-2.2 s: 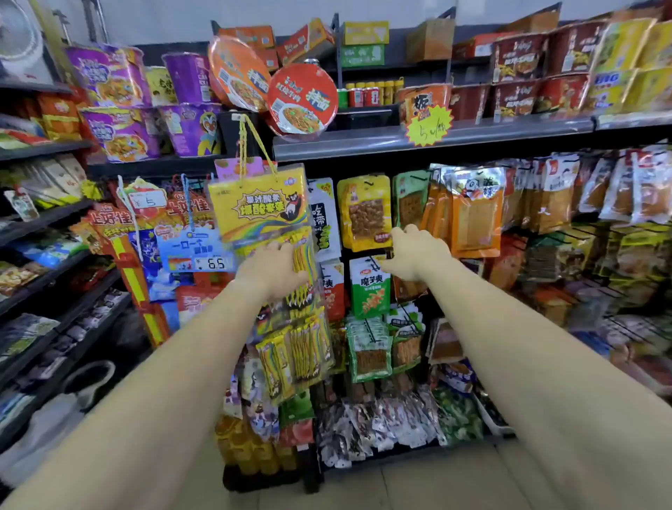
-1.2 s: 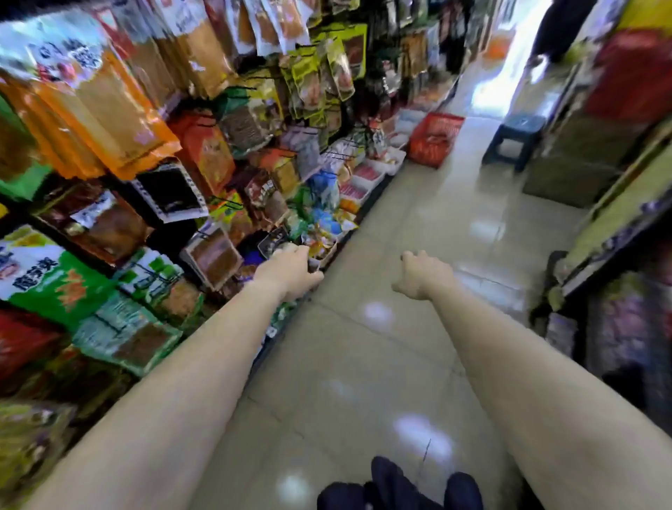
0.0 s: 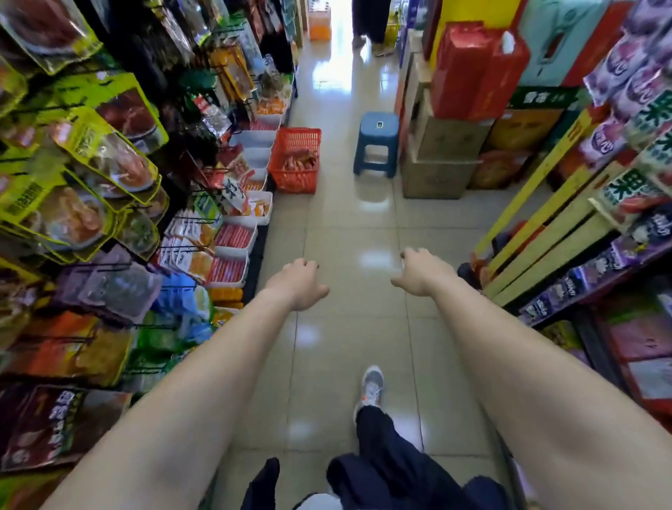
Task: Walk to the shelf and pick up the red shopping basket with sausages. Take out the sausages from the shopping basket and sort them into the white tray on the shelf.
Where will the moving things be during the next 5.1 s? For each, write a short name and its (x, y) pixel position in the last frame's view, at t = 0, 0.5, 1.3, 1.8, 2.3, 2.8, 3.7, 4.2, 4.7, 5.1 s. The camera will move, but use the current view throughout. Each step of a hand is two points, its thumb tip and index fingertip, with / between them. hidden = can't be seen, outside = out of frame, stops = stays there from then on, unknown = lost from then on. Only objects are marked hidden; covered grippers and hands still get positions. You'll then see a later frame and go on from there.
left hand: (326, 286)/(313, 267) (343, 174)/(330, 168) (332, 78)/(325, 79) (332, 35)/(324, 40) (325, 17)/(320, 21) outside outside (289, 16)/(283, 27) (288, 61)/(289, 70) (293, 128)/(291, 136)
right hand: (391, 278)/(405, 257) (397, 166)/(407, 159) (369, 72)/(377, 68) (370, 28)/(374, 31) (360, 9)/(364, 10) outside outside (286, 2)/(282, 12) (289, 48)/(284, 53) (296, 116)/(290, 120)

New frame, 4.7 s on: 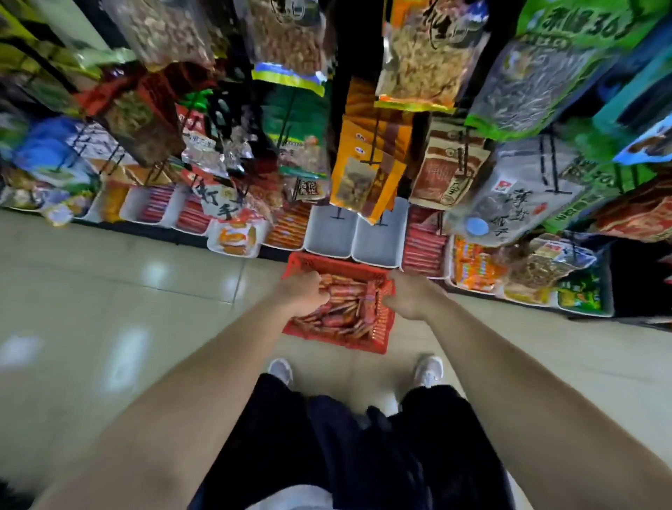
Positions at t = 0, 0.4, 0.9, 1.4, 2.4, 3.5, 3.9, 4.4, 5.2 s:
thick red sausage: hidden (370, 298) (370, 298) (370, 298) (349, 309) (355, 307) (352, 309) (341, 272) (336, 244)
thick red sausage: hidden hidden (325, 312) (325, 312) (325, 312) (333, 311) (333, 308) (304, 274) (314, 228)
left hand: (329, 292)/(315, 293) (331, 296)/(323, 291) (326, 331)/(324, 317) (329, 322)/(322, 305) (321, 318)/(325, 306) (324, 318)/(324, 305) (332, 319)/(327, 306) (300, 285)/(297, 271) (316, 239)/(308, 230)
right hand: (386, 298)/(393, 286) (366, 304)/(372, 293) (362, 332)/(366, 320) (361, 318)/(365, 305) (346, 327)/(357, 306) (354, 317)/(365, 305) (350, 316)/(359, 308) (339, 281)/(347, 272) (343, 242)/(345, 237)

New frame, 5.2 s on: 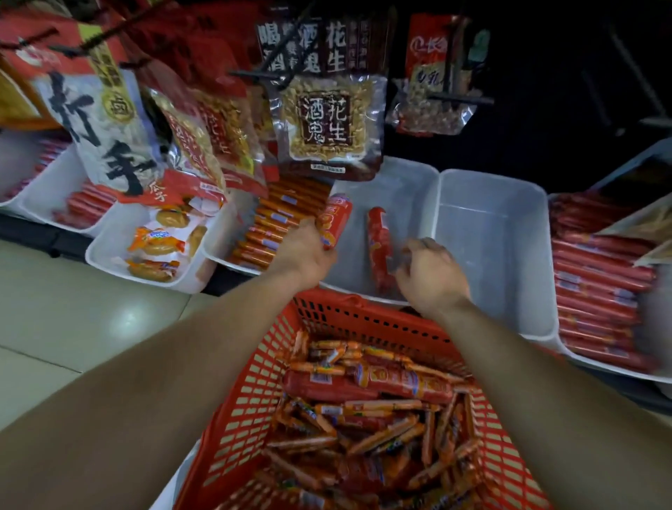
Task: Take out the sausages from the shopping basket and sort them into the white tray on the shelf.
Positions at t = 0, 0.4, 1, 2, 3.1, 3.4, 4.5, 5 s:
thick red sausage: (333, 222) (347, 238) (366, 250) stops
thick red sausage: (404, 383) (404, 383) (404, 383) (392, 399) (405, 233) (386, 252) stops
thick red sausage: (328, 387) (328, 387) (328, 387) (344, 413) (312, 220) (348, 233) (347, 265) (347, 265)
left hand: (335, 249)/(318, 230) (353, 264)/(342, 245) (343, 428)/(328, 387) (335, 452)/(317, 417) (321, 253)/(301, 241) (343, 242)/(324, 228) (340, 477)/(321, 425) (350, 471)/(334, 409)
right hand: (403, 263)/(405, 254) (412, 285)/(413, 267) (430, 435)/(429, 400) (396, 431)/(421, 404) (407, 247)/(425, 243) (405, 282)/(413, 263) (428, 497)/(433, 435) outside/(419, 435)

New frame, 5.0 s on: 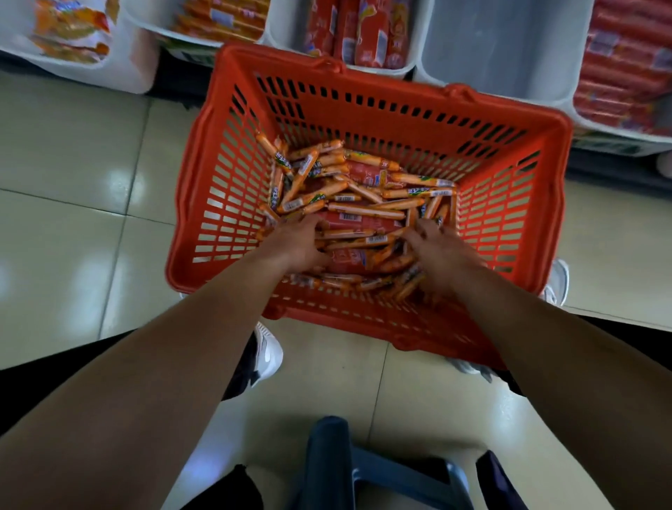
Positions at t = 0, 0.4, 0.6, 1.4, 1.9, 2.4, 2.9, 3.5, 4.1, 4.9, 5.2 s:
bunch of thin orange sausages: hidden hidden hidden (394, 221) (384, 215) (388, 214) (383, 213) (405, 191) outside (496, 63) (490, 64)
bunch of thin orange sausages: hidden hidden hidden (329, 206) (333, 203) (342, 208) (342, 203) (317, 174) outside outside outside
left hand: (336, 258)/(319, 214) (322, 249)/(308, 202) (325, 247)/(311, 187) (316, 227)/(302, 208) (327, 223)/(315, 205) (329, 246)/(319, 210) (332, 235)/(325, 215) (315, 207)/(297, 182) (327, 20)/outside (376, 14)/outside (375, 22)/outside
right hand: (421, 287)/(403, 230) (378, 249)/(388, 183) (393, 264)/(413, 186) (390, 257)/(410, 198) (378, 249)/(401, 204) (386, 245)/(411, 195) (377, 239)/(398, 212) (401, 229)/(417, 213) outside (508, 101)/(508, 68) (502, 91)/(504, 47)

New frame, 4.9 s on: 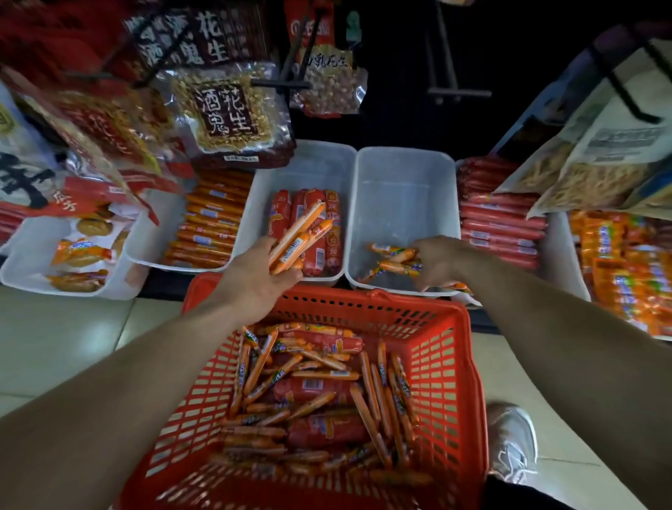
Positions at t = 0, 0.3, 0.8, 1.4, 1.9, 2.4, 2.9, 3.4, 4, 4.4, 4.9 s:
bunch of thin orange sausages: (404, 263) (401, 264) (390, 263) (388, 264) (375, 264) (377, 270) (388, 269) (397, 276) stops
bunch of thin orange sausages: (299, 240) (300, 243) (302, 244) (306, 251) (301, 228) (299, 227) (340, 187) (416, 222) (406, 238) (409, 236) (418, 234)
left hand: (301, 265)/(291, 248) (301, 270)/(289, 249) (304, 270)/(292, 248) (306, 274)/(297, 255) (304, 253)/(292, 238) (304, 251)/(292, 236) (341, 211)/(332, 198) (409, 249)/(403, 232) (401, 263)/(394, 239) (402, 241)/(404, 226) (421, 240)/(424, 217)
right hand: (418, 292)/(414, 266) (412, 284)/(408, 252) (411, 258)/(411, 242) (394, 260)/(390, 247) (375, 262)/(377, 251) (350, 243)/(357, 247) (401, 254)/(398, 250) (455, 257)/(460, 242) (452, 257)/(459, 250) stops

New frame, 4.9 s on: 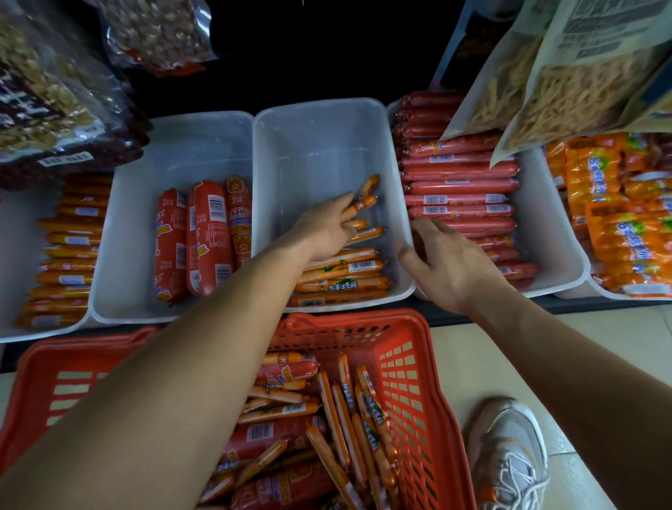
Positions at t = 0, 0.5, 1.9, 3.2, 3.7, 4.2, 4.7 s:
bunch of thin orange sausages: (358, 215) (349, 227) (354, 227) (333, 246) stops
left hand: (360, 223)/(359, 190) (362, 223)/(354, 188) (371, 236)/(365, 204) outside/(188, 477) (237, 486)/(214, 426) (251, 472)/(226, 405) (263, 466)/(259, 446)
right hand: (399, 241)/(407, 232) (396, 241)/(408, 235) (395, 243)/(407, 241) (285, 472)/(295, 398) (307, 445)/(369, 378) (303, 464)/(341, 394) (301, 476)/(337, 425)

